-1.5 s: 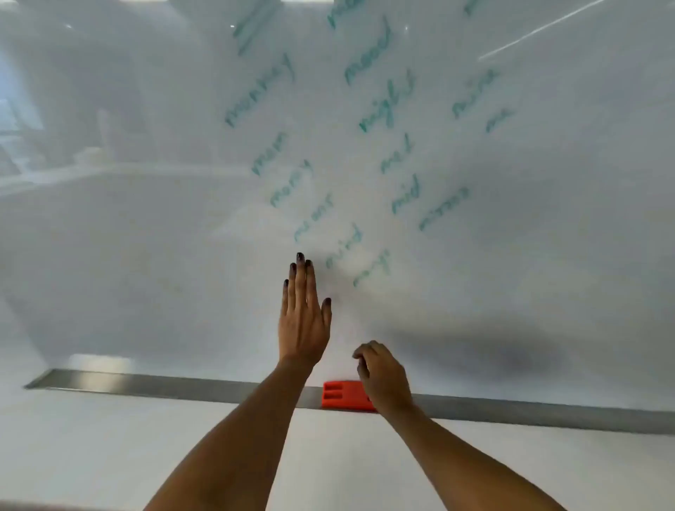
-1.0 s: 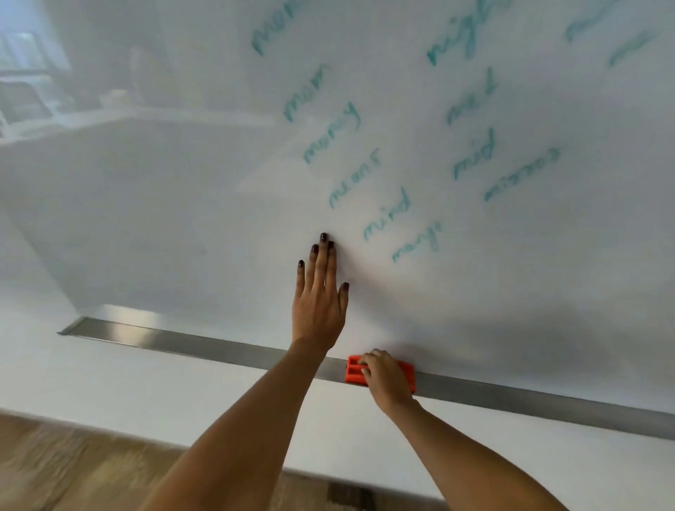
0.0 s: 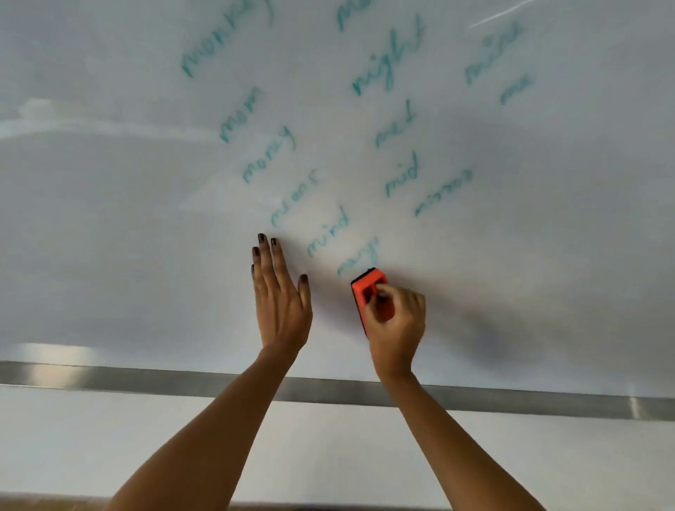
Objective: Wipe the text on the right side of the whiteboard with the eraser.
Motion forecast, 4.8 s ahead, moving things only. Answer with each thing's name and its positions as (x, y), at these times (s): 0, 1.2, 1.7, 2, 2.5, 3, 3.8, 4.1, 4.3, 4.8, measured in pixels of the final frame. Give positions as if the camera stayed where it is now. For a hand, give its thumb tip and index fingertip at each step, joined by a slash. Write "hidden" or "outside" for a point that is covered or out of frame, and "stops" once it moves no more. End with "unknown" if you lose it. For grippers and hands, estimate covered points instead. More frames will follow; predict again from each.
red whiteboard eraser: (374, 301) (373, 270) (474, 219) (395, 258) (390, 267) (385, 225) (363, 227) (366, 217) (359, 223) (344, 241)
left hand: (299, 275)/(270, 242) (291, 276)/(253, 241) (290, 277)/(252, 242) (291, 277)/(253, 244) (292, 279)/(255, 245) (309, 272)/(255, 237) (319, 268)/(255, 235) (318, 267)/(254, 234) (317, 267)/(253, 233) (315, 262)/(253, 236)
right hand: (373, 299)/(379, 291) (371, 286)/(370, 259) (453, 232)/(477, 207) (408, 268)/(381, 249) (402, 277)/(375, 258) (394, 239)/(374, 214) (375, 242)/(352, 218) (370, 239)/(358, 208) (364, 244)/(354, 216) (340, 255)/(327, 232)

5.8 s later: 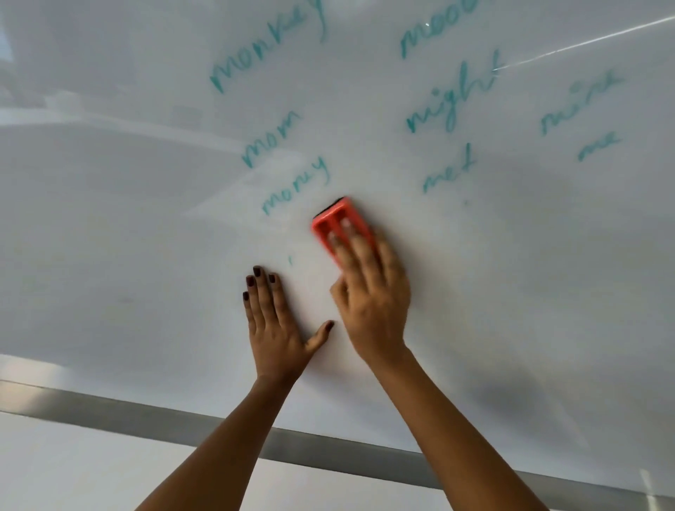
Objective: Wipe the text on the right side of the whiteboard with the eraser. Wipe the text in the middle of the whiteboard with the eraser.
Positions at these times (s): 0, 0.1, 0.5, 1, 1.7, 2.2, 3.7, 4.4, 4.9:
red whiteboard eraser: (350, 238) (386, 220) (363, 242) (505, 211) (433, 211) (453, 223) (472, 252) (575, 195) (564, 176)
left hand: (326, 309)/(265, 271) (327, 307)/(264, 271) (325, 311)/(264, 274) (349, 279)/(318, 241) (384, 253)/(361, 211) (376, 257)/(359, 215) (372, 260)/(358, 221) stops
right hand: (352, 263)/(342, 229) (378, 246)/(378, 208) (360, 265)/(350, 231) (476, 234)/(504, 193) (436, 233)/(423, 198) (443, 245)/(444, 210) (465, 272)/(462, 242) (563, 215)/(573, 176) (544, 198)/(562, 158)

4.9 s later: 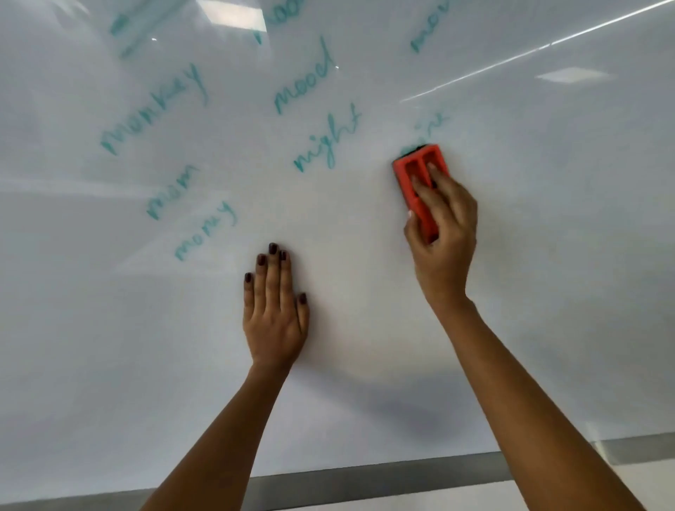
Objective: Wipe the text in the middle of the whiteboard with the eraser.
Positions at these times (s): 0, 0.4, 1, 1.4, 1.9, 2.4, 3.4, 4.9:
red whiteboard eraser: (427, 192) (391, 187) (365, 173) (316, 172) (332, 139) (296, 180) (286, 136) (466, 19)
left hand: (292, 288)/(274, 252) (292, 288)/(275, 253) (293, 289)/(277, 253) (291, 289)/(274, 253) (292, 289)/(276, 253) (293, 290)/(276, 253) (294, 290)/(276, 251) (330, 224)/(320, 176)
right hand: (419, 211)/(422, 179) (385, 209)/(384, 176) (364, 193)/(356, 158) (314, 200)/(303, 161) (326, 170)/(322, 126) (302, 199)/(284, 168) (297, 162)/(272, 126) (442, 46)/outside

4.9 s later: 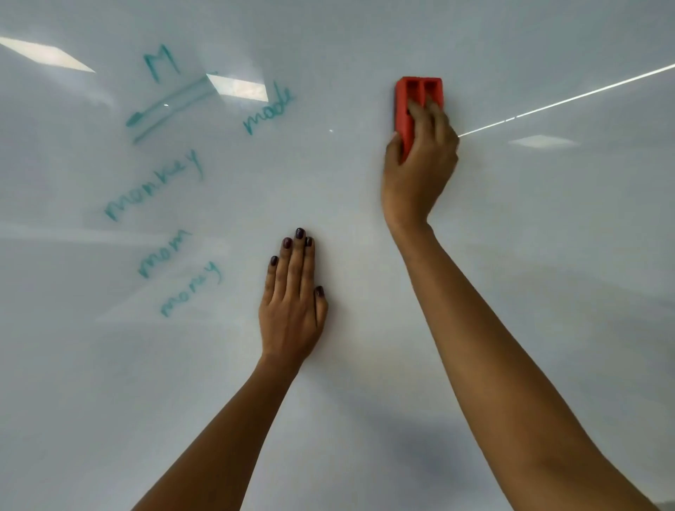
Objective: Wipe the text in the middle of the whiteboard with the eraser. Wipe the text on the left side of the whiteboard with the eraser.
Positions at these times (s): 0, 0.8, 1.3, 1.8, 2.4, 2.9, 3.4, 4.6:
red whiteboard eraser: (419, 120) (237, 163) (272, 210) (225, 294) (192, 303) (175, 325) (154, 305) (213, 149)
left hand: (309, 282)/(300, 239) (300, 299)/(293, 268) (218, 365)/(203, 325) (130, 350)/(85, 319) (124, 342)/(80, 311) stops
right hand: (401, 139)/(415, 101) (240, 183)/(214, 146) (272, 229)/(264, 198) (222, 307)/(200, 284) (196, 313)/(172, 292) (179, 336)/(152, 317) (147, 317)/(123, 292) (207, 174)/(202, 135)

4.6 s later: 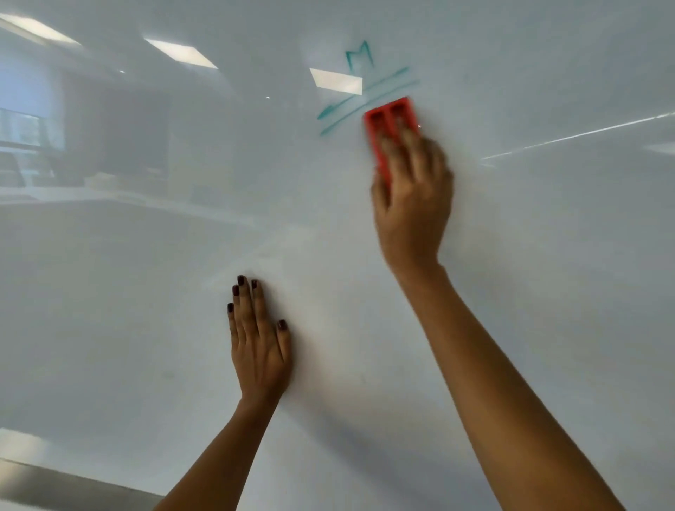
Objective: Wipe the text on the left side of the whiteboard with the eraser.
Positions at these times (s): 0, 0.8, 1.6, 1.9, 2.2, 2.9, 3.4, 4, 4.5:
red whiteboard eraser: (397, 144) (488, 66) (435, 32) (304, 106) (472, 129) (478, 45) (295, 166) (378, 313) (389, 390)
left hand: (274, 317)/(248, 282) (292, 231)/(269, 191) (292, 233)/(269, 194) (293, 233)/(268, 195) (293, 234)/(267, 196) (294, 240)/(269, 202) (308, 292)/(283, 256) (306, 284)/(285, 245) (326, 332)/(311, 290)
right hand: (383, 168)/(389, 130) (468, 83)/(495, 40) (416, 51)/(433, 7) (305, 130)/(287, 87) (449, 145)/(468, 104) (460, 60)/(481, 14) (294, 193)/(279, 154) (381, 327)/(364, 303) (391, 398)/(362, 384)

